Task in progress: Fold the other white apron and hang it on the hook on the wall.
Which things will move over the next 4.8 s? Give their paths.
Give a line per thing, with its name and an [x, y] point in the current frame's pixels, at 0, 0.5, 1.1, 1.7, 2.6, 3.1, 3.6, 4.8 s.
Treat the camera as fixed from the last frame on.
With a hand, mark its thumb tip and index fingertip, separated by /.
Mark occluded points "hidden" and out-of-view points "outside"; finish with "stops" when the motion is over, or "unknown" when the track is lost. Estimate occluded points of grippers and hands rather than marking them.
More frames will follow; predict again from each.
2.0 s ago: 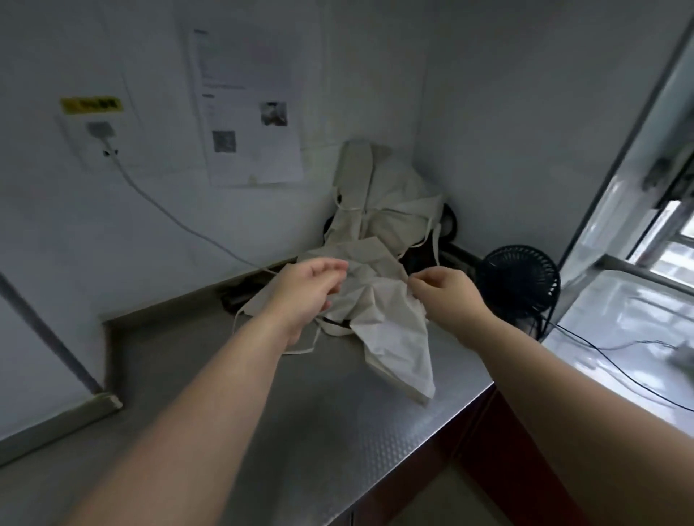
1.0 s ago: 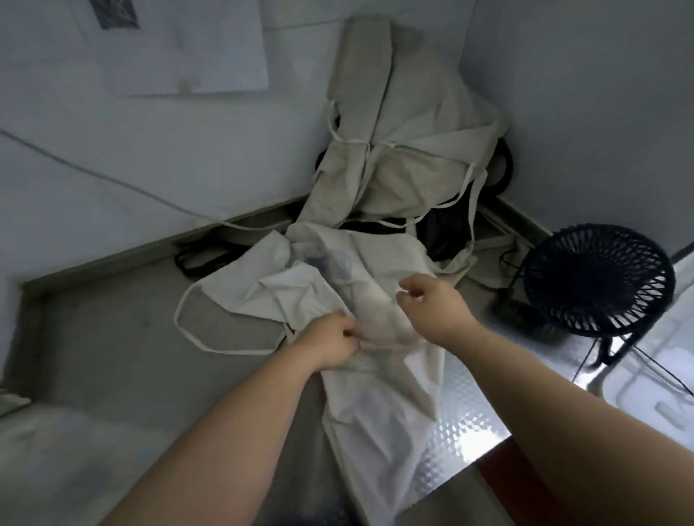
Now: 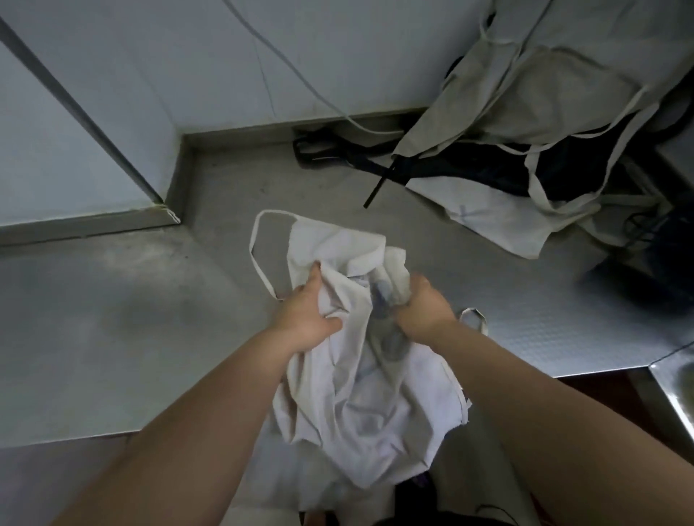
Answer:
white apron with utensil print: [360, 352] [350, 351] [386, 398] [352, 439] [303, 438] [281, 454] [288, 460] [220, 464]
left hand: [340, 314]/[316, 256] [329, 264]/[307, 201] [370, 324]/[322, 320] [336, 379]/[337, 394] [251, 328]/[252, 332] [162, 357]/[171, 370] [182, 378]/[194, 413] [74, 340]/[59, 344]
right hand: [394, 304]/[407, 283] [387, 267]/[399, 277] [405, 310]/[430, 305] [383, 374]/[354, 340] [337, 398]/[357, 331] [276, 346]/[278, 359] [251, 360]/[248, 362] [316, 291]/[345, 342]

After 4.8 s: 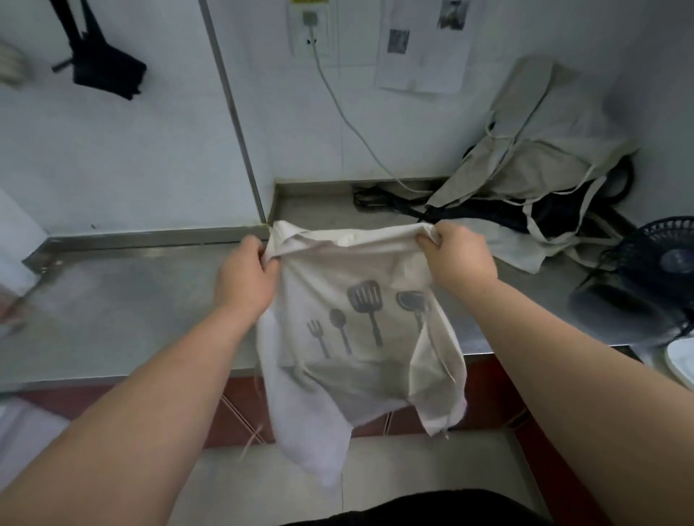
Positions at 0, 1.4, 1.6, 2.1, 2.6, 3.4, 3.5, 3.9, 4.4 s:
white apron with utensil print: [356, 336] [368, 246] [368, 270] [360, 273] [357, 280] [361, 275] [362, 278] [363, 284] [362, 277]
left hand: [275, 259]/[265, 261] [333, 164]/[310, 158] [324, 228]/[319, 227] [330, 260]/[327, 266] [319, 263]/[313, 252] [302, 257]/[296, 252] [315, 254]/[315, 247] [350, 269]/[351, 256] [352, 266]/[347, 247]
right hand: [422, 230]/[441, 250] [386, 156]/[414, 147] [380, 213]/[386, 212] [348, 267]/[361, 249] [358, 234]/[363, 240] [419, 208]/[422, 223] [406, 225]/[414, 234] [386, 261]/[394, 266] [368, 245]/[369, 251]

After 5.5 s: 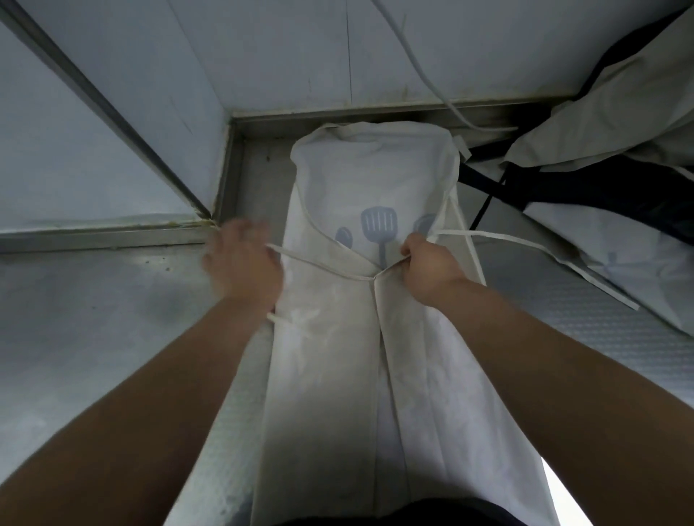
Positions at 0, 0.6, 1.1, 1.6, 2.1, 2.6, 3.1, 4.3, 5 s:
white apron with utensil print: [382, 331] [391, 338] [392, 332] [384, 312] [376, 325] [354, 320] [349, 356] [360, 358] [357, 359]
left hand: [262, 247]/[258, 226] [388, 299]/[386, 300] [390, 295]/[377, 240] [353, 273]/[344, 233] [339, 334]/[338, 302] [316, 317]/[305, 273] outside/[300, 435] outside/[250, 484] outside/[314, 515]
right hand: [410, 260]/[405, 251] [426, 259]/[412, 233] [414, 283]/[447, 245] [382, 265]/[391, 231] [407, 316]/[410, 297] [388, 315]/[400, 290] [376, 476]/[382, 434] outside/[349, 507] [369, 518]/[376, 517]

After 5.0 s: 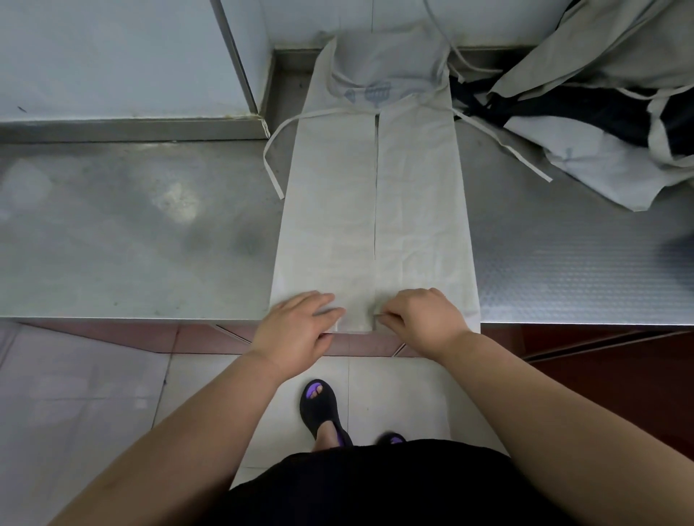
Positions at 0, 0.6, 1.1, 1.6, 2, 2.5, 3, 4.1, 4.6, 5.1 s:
white apron with utensil print: [375, 190] [375, 191] [373, 206] [374, 184] [373, 183] [373, 177] [375, 196] [374, 178] [374, 171] [378, 172]
left hand: [326, 337]/[334, 324] [352, 330]/[355, 295] [335, 182]/[338, 174] [367, 139]/[373, 123] [371, 136]/[375, 121] [367, 151]/[366, 126] [353, 179]/[350, 174] [338, 283]/[346, 280] [343, 268]/[333, 267] [367, 286]/[374, 278]
right hand: [379, 308]/[383, 318] [390, 302]/[396, 292] [403, 165]/[410, 164] [378, 124]/[393, 132] [382, 120]/[386, 131] [380, 135]/[384, 120] [395, 172]/[396, 176] [408, 289]/[407, 295] [409, 278]/[413, 278] [459, 275]/[478, 269]

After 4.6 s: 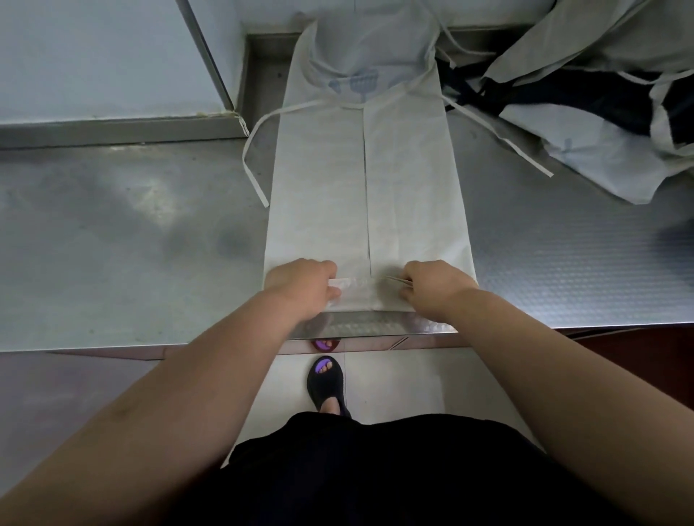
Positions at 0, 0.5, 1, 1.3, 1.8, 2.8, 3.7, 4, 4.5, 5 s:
white apron with utensil print: [365, 174] [370, 174] [367, 180] [364, 180] [365, 176] [365, 154] [365, 139] [362, 135] [364, 135] [364, 127]
left hand: [337, 279]/[326, 277] [363, 298]/[370, 287] [322, 297]/[339, 279] [269, 289]/[265, 291] [301, 293]/[308, 285] [281, 248]/[274, 250] [303, 258]/[314, 238] [287, 219]/[286, 223] [281, 218]/[277, 195] [320, 241]/[318, 208]
right hand: [407, 286]/[411, 285] [459, 281]/[478, 272] [362, 295]/[370, 290] [362, 295]/[369, 284] [386, 305]/[389, 274] [441, 249]/[450, 253] [412, 242]/[425, 246] [435, 221]/[441, 224] [460, 212]/[464, 202] [403, 208]/[412, 214]

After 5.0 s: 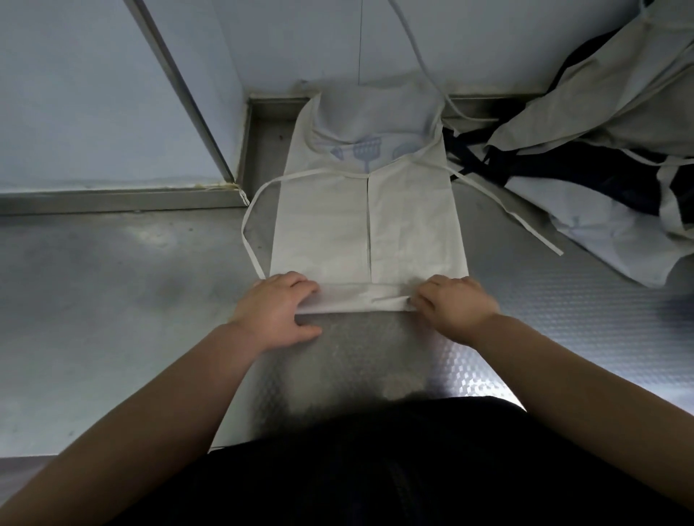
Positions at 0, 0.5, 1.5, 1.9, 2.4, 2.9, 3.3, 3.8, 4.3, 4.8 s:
white apron with utensil print: [369, 206] [368, 192] [368, 187] [367, 183] [358, 206] stops
left hand: [322, 325]/[319, 285] [291, 257]/[282, 249] [304, 247]/[299, 243] [345, 280]/[333, 252] [322, 271]/[314, 269] [347, 289]/[338, 254] [327, 269]/[355, 241] [331, 272]/[350, 231] [262, 256]/[255, 243] [332, 311]/[320, 279]
right hand: [410, 292]/[419, 293] [439, 265]/[444, 254] [422, 250]/[432, 248] [395, 274]/[399, 242] [400, 267]/[410, 261] [397, 275]/[402, 251] [400, 232]/[391, 213] [394, 227]/[386, 223] [436, 246]/[444, 236] [393, 288]/[395, 266]

